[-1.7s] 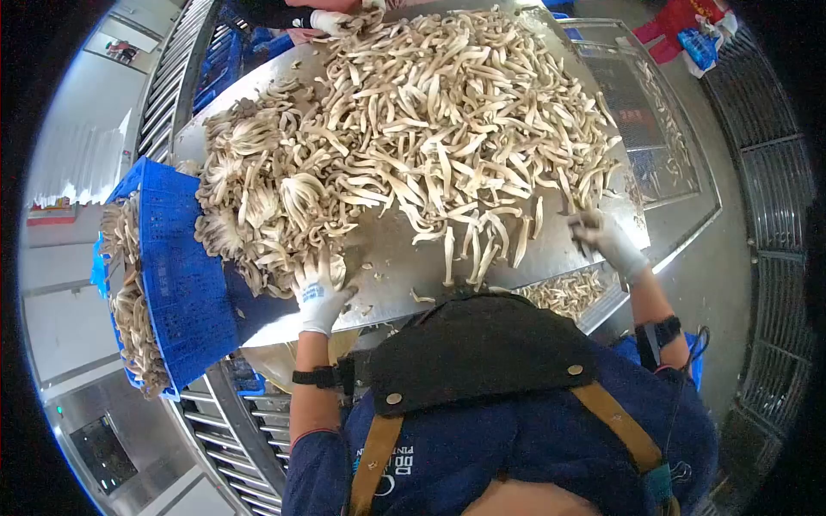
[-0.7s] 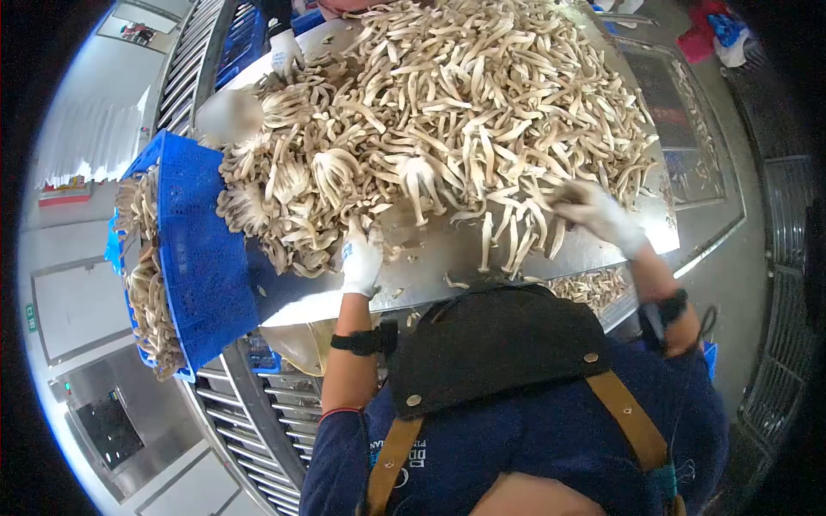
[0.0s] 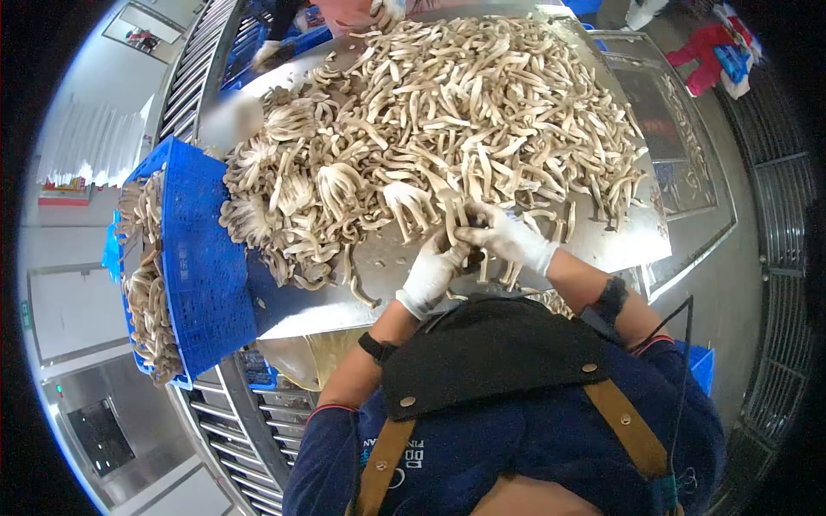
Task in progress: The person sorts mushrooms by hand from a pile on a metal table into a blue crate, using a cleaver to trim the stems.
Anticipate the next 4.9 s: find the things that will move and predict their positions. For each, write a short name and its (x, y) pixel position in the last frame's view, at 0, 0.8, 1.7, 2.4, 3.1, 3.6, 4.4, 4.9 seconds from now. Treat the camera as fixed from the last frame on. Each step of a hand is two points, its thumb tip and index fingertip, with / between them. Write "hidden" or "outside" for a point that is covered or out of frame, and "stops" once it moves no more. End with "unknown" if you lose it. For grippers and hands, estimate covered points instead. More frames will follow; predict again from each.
white-stemmed mushroom cluster: (408, 206) (405, 153) (405, 166) (392, 188) (406, 193) (414, 185) hidden hidden
mushroom cluster with curved stems: (339, 190) (339, 190) (339, 190) (339, 190) (339, 190) (339, 190) (369, 219) (392, 225)
left hand: (467, 242)/(464, 225) (412, 164)/(408, 155) (421, 198)/(419, 175) (408, 209)/(413, 209) (410, 200)/(425, 212) (430, 200)/(433, 194) (371, 226)/(346, 211) (395, 234)/(370, 227)
right hand: (465, 224)/(461, 214) (470, 224)/(472, 202) (416, 179)/(415, 161) (431, 195)/(428, 171) (431, 213)/(436, 162) (432, 182)/(433, 174) (450, 219)/(455, 195) (416, 253)/(413, 248)

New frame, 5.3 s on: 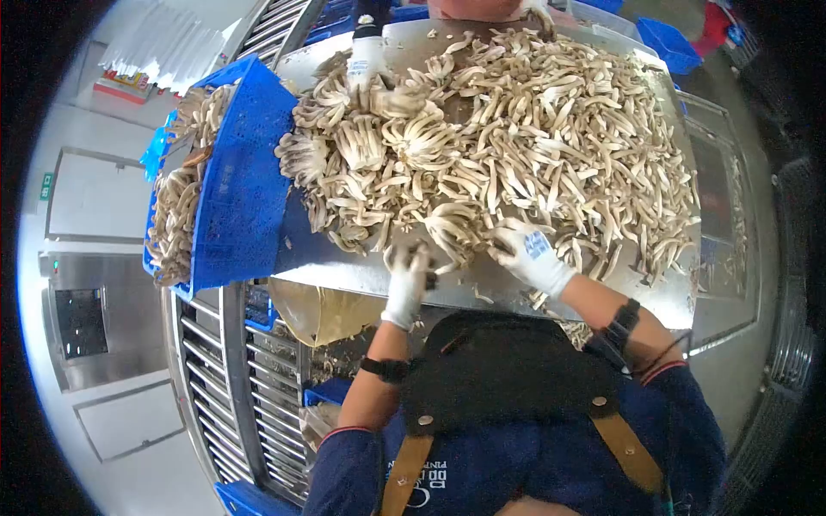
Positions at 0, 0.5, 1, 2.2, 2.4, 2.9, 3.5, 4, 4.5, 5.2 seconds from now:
mushroom cluster with curved stems: (454, 230) (454, 230) (469, 187) (454, 189) (467, 181) (474, 181) (468, 187) (464, 189) (450, 189) (497, 136)
left hand: (424, 249)/(422, 249) (336, 318)/(344, 312) (349, 242)/(340, 228) (434, 217)/(433, 179) (458, 211)/(456, 176) (454, 217)/(452, 190) (454, 216)/(451, 191) (456, 207)/(448, 186) (404, 221)/(429, 222) (279, 293)/(291, 288)
right hand: (488, 254)/(488, 241) (466, 311)/(461, 298) (472, 223)/(475, 211) (462, 258)/(467, 250) (489, 191)/(492, 178) (486, 197)/(487, 178) (493, 205)/(485, 195) (489, 201)/(477, 189) (437, 250)/(435, 237) (464, 166)/(468, 150)

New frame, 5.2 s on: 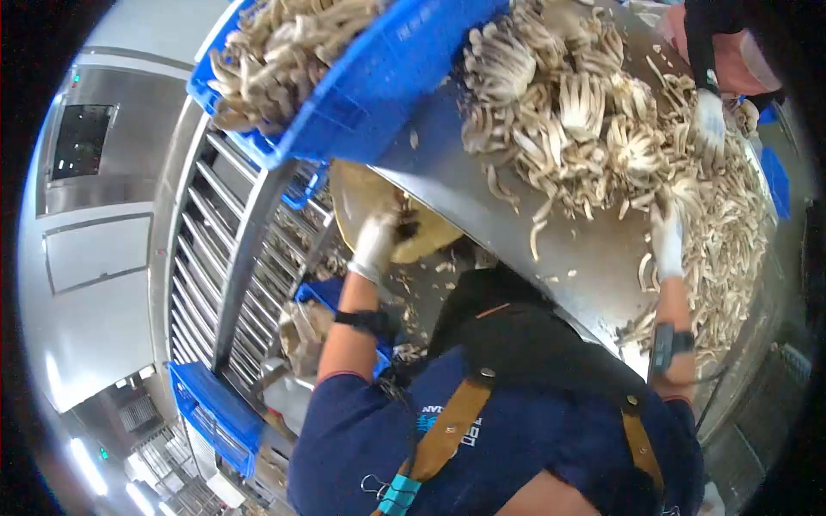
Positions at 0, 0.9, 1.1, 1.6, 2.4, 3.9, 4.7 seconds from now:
cleaver with wooden handle: hidden hidden hidden hidden outside (668, 299) (644, 276)
mushroom cluster with curved stems: (680, 196) (657, 222) (675, 222) hidden hidden (664, 190) (664, 190)
large fan-shaped mushroom cluster: (635, 148) (648, 164) (652, 173) hidden hidden (647, 254) (660, 253)
left hand: (394, 204)/(406, 202) (649, 143)/(641, 161) (657, 157)/(647, 162) (598, 248)/(595, 254) (594, 255)/(598, 212) (632, 230)/(643, 242) (636, 265)/(647, 239)
right hand: (652, 203)/(658, 189) (633, 245)/(640, 227) (658, 251)/(666, 231) (652, 224)/(650, 211) outside (679, 341)/(683, 333) (650, 325)/(655, 311)

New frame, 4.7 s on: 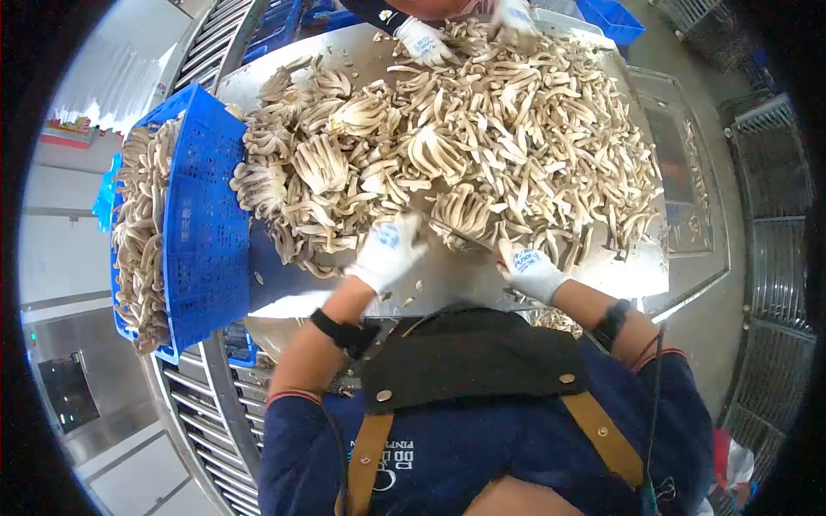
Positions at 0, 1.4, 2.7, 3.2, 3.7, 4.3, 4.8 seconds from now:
cleaver with wooden handle: (465, 237) (445, 281) (428, 280) (428, 271) (435, 232) (300, 294) (382, 289)
beige mushroom cluster: (361, 112) (351, 117) (437, 233) (441, 231) (429, 200) (435, 195) (441, 191)
left hand: (426, 246)/(424, 216) (337, 144)/(331, 118) (428, 271)/(426, 268) (431, 265)/(428, 258) (428, 245)/(412, 245) (253, 340)/(261, 337) (268, 232)/(257, 237)
right hand: (504, 270)/(504, 253) (490, 315)/(490, 294) (495, 297)/(478, 278) (495, 287)/(481, 269) (480, 260)/(475, 240) (356, 303)/(347, 285) (424, 289)/(424, 275)

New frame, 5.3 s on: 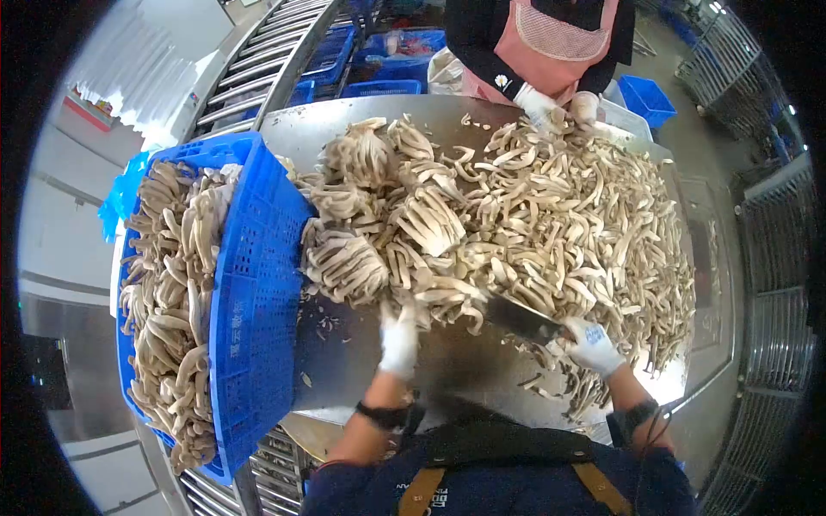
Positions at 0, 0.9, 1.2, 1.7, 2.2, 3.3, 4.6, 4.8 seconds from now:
cleaver with wooden handle: (523, 320) (516, 384) (508, 388) (527, 384) (473, 380) (501, 374) (508, 382) (497, 373)
small mushroom cluster: hidden (347, 190) (340, 182) (467, 379) (463, 377) (406, 355) stops
compact round mushroom cluster: hidden hidden hidden hidden hidden hidden (372, 159) (374, 231)
left hand: (411, 299)/(383, 291) (338, 202)/(340, 188) (327, 202)/(334, 172) (462, 403)/(451, 385) (469, 400)/(463, 385) (319, 441)/(297, 437) (351, 152)/(351, 144) (352, 240)/(367, 221)
right hand: (563, 342)/(565, 323) (542, 420)/(545, 403) (537, 415)/(543, 407) (551, 425)/(561, 414) (508, 410)/(511, 395) (542, 399)/(544, 386) (541, 419)/(540, 398) (539, 399)/(538, 380)

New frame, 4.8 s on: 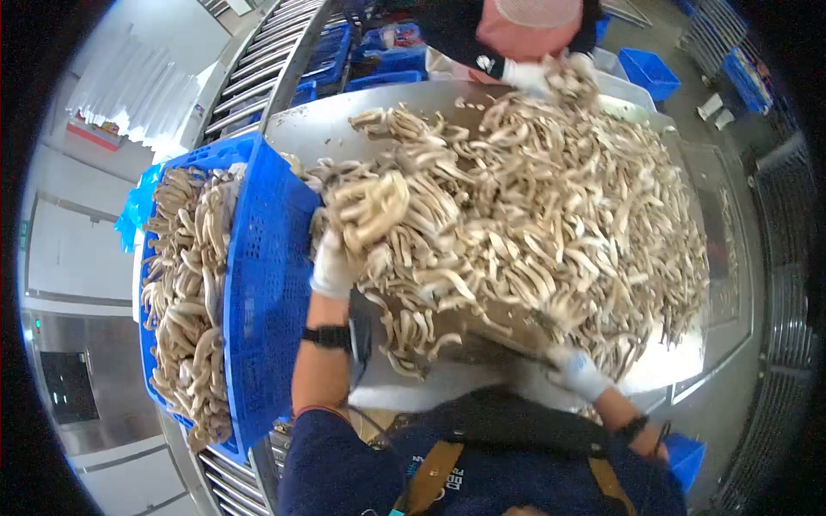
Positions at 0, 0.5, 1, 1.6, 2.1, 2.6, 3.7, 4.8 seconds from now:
cleaver with wooden handle: (503, 346) (540, 341) (532, 353) (510, 354) (559, 366) (514, 358) (566, 365) (150, 299)
compact round mushroom cluster: (368, 209) (487, 358) (486, 361) (480, 363) (487, 356) (470, 341) (463, 382) hidden
left hand: (346, 217)/(361, 201) (467, 369)/(481, 361) (472, 372)/(476, 363) (467, 364)/(476, 355) (495, 376)/(463, 342) (496, 364)/(474, 337) (458, 409)/(446, 393) outside
right hand: (546, 372)/(545, 352) (567, 382)/(572, 364) (563, 388)/(569, 374) (544, 384)/(543, 367) (583, 397)/(588, 385) (549, 390)/(544, 376) (600, 393)/(601, 381) (175, 336)/(172, 320)

